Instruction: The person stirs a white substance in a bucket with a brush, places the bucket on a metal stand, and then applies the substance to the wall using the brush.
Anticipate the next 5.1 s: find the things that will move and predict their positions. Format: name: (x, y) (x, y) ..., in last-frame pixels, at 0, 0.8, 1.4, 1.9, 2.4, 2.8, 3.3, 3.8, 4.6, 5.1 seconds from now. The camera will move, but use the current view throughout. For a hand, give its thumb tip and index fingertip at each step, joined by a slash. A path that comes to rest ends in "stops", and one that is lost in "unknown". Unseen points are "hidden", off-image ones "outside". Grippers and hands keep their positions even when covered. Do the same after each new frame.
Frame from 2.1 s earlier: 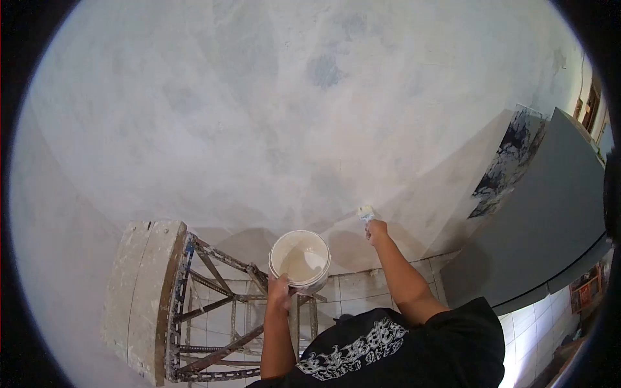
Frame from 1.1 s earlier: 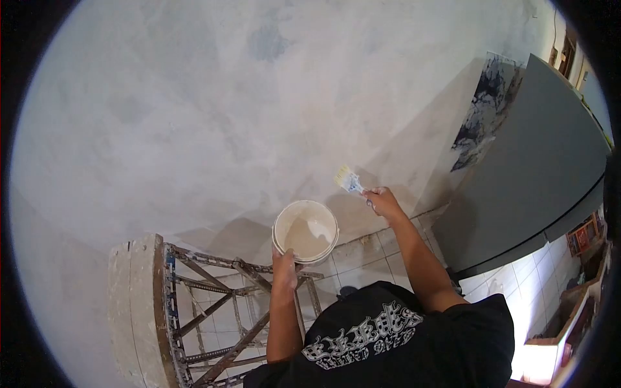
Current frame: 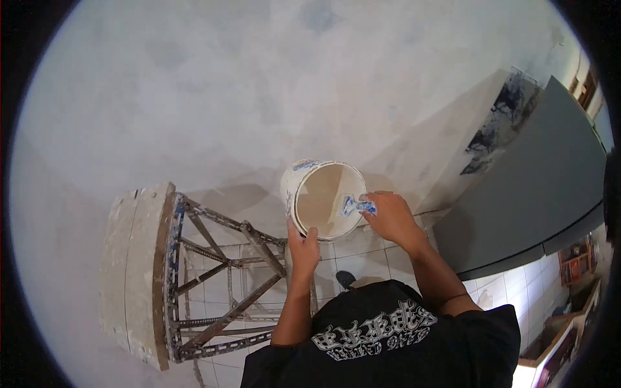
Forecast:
white plastic paint bucket: (324, 200) (192, 236) (105, 281) (106, 291) (106, 291) (99, 285) stops
blue-handled paintbrush: (354, 206) (97, 260) stops
metal stand with wooden top: (199, 276) (199, 276) (199, 276) (199, 276) (199, 276) (199, 276) (205, 289) (215, 284) (201, 285) (183, 287)
left hand: (313, 229)/(301, 210) (187, 283)/(158, 258) (111, 319)/(96, 319) (117, 317)/(99, 330) (120, 322)/(103, 330) (153, 343)/(132, 347) (147, 355)/(140, 358) (143, 365)/(139, 352) (137, 359)/(136, 349) (124, 358)/(121, 349)
right hand: (365, 212)/(365, 200) (249, 261)/(226, 194) (145, 279)/(109, 230) (131, 278)/(101, 241) (129, 284)/(99, 245) (145, 231)/(135, 209) (162, 171)/(161, 186) (165, 177)/(161, 190) (162, 180)/(158, 191) (158, 183)/(152, 196)

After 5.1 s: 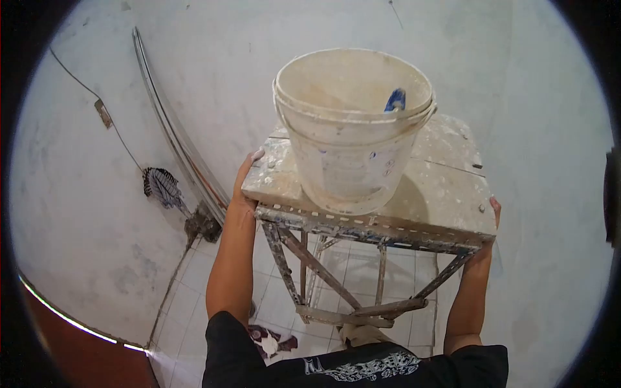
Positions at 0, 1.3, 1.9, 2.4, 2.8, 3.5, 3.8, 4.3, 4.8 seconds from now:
left hand: (257, 149)/(273, 147) (255, 141)/(267, 139) (250, 143)/(258, 138) (251, 145)/(262, 141) (250, 150)/(264, 144) (265, 141)/(282, 139) (263, 138)/(282, 134) (255, 133)/(271, 132) (250, 138)/(265, 137)
right hand: (493, 195)/(476, 187) (497, 196)/(485, 186) (497, 189)/(482, 182) (502, 190)/(483, 180) (499, 187)/(479, 183) (511, 205)/(490, 195) (509, 200)/(488, 192) (504, 195)/(487, 190) (503, 194)/(481, 191)

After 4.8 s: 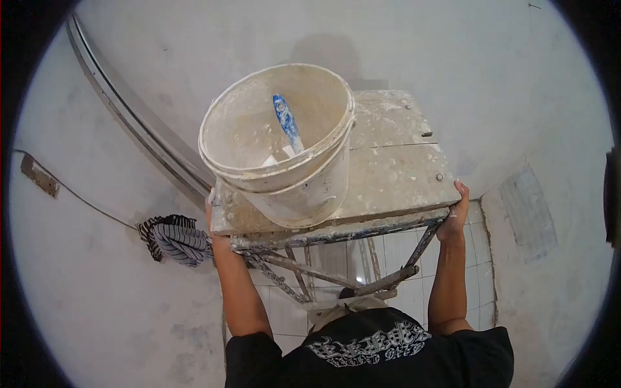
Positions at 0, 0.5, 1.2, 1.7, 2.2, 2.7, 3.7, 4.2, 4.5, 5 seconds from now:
metal stand with wooden top: (338, 228) (340, 226) (342, 228) (339, 227) (390, 209) stops
black bucket: (337, 339) (337, 339) (337, 339) (337, 339) (337, 339) (337, 339) (337, 339) (339, 342) (330, 355) (305, 376)
left hand: (210, 190)/(223, 180) (207, 202)/(220, 190) (227, 243)/(232, 242) (230, 243)/(232, 238) (291, 316)/(285, 317) (369, 371)/(368, 370) (346, 359)/(337, 361) (340, 357)/(332, 357) (329, 370)/(325, 370) outside
right hand: (460, 180)/(439, 175) (459, 177)/(435, 173) (426, 218)/(420, 206) (430, 215)/(422, 208) (397, 295)/(408, 273) (364, 340)/(363, 336) (354, 332)/(355, 319) (352, 328)/(353, 320) (341, 341)/(339, 335) (310, 366)/(308, 359)

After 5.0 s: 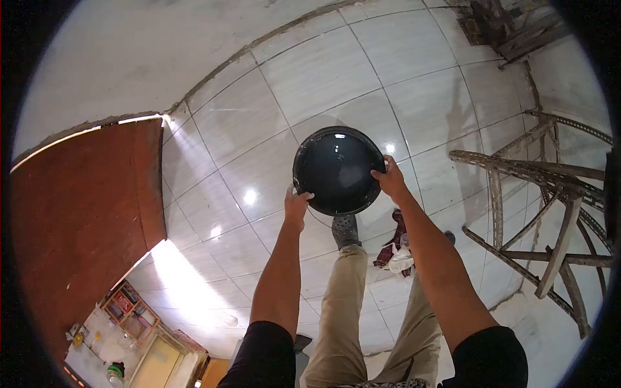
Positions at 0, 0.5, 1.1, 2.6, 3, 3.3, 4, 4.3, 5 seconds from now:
left hand: (312, 195)/(296, 182) (308, 199)/(290, 185) (481, 283)/(485, 257) unknown
right hand: (372, 171)/(380, 158) (363, 179)/(374, 158) (532, 296)/(562, 268) unknown

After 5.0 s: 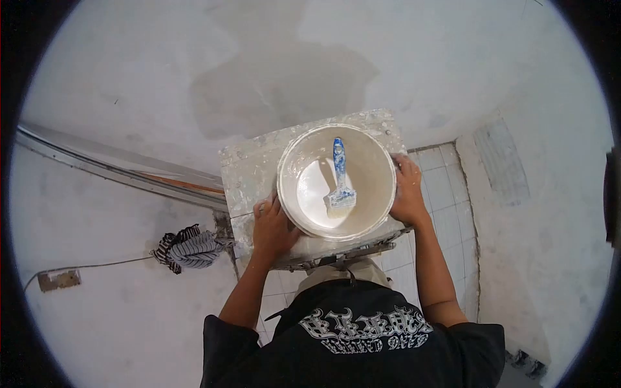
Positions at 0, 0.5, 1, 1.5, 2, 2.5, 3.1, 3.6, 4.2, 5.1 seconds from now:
white plastic paint bucket: (337, 181) (337, 181) (337, 181) (337, 181) (337, 181) (337, 181) (334, 182) (290, 120) (291, 112) (266, 115)
left hand: (302, 228)/(292, 201) (301, 226)/(288, 195) (300, 225)/(292, 197) (299, 241)/(292, 213) (295, 230)/(287, 205) (301, 226)/(293, 196) (266, 182)/(228, 153) (265, 182)/(229, 154) (261, 180)/(224, 151) (266, 190)/(232, 166)
right hand: (375, 200)/(384, 165) (379, 184)/(405, 161) (380, 185)/(405, 160) (375, 186)/(407, 166) (374, 189)/(404, 168) (384, 199)/(404, 164) (375, 186)/(378, 181) (324, 118)/(325, 119) (324, 112)/(328, 117) (301, 104)/(306, 115)

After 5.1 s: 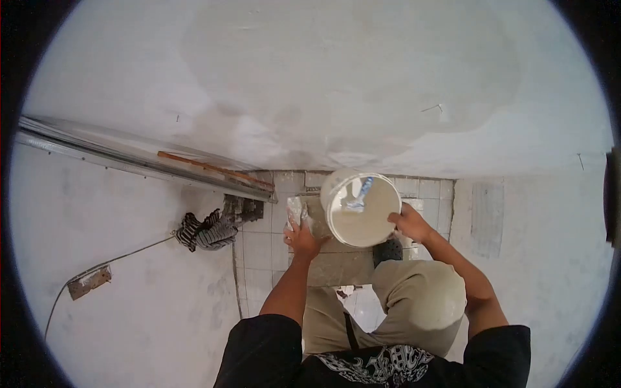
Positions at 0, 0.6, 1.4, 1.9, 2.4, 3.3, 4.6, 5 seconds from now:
white plastic paint bucket: (361, 208) (299, 163) (286, 150) (223, 135) hidden hidden hidden hidden
blue-handled paintbrush: (360, 197) (360, 197) (360, 197) (360, 197) (360, 197) (211, 54) hidden hidden
left hand: (330, 240)/(303, 210) (322, 224)/(285, 218) (294, 203)/(291, 211) (238, 235)/(205, 199) unknown
right hand: (391, 217)/(386, 215) (331, 149)/(322, 142) (337, 121)/(325, 116) (314, 51)/(288, 60) unknown

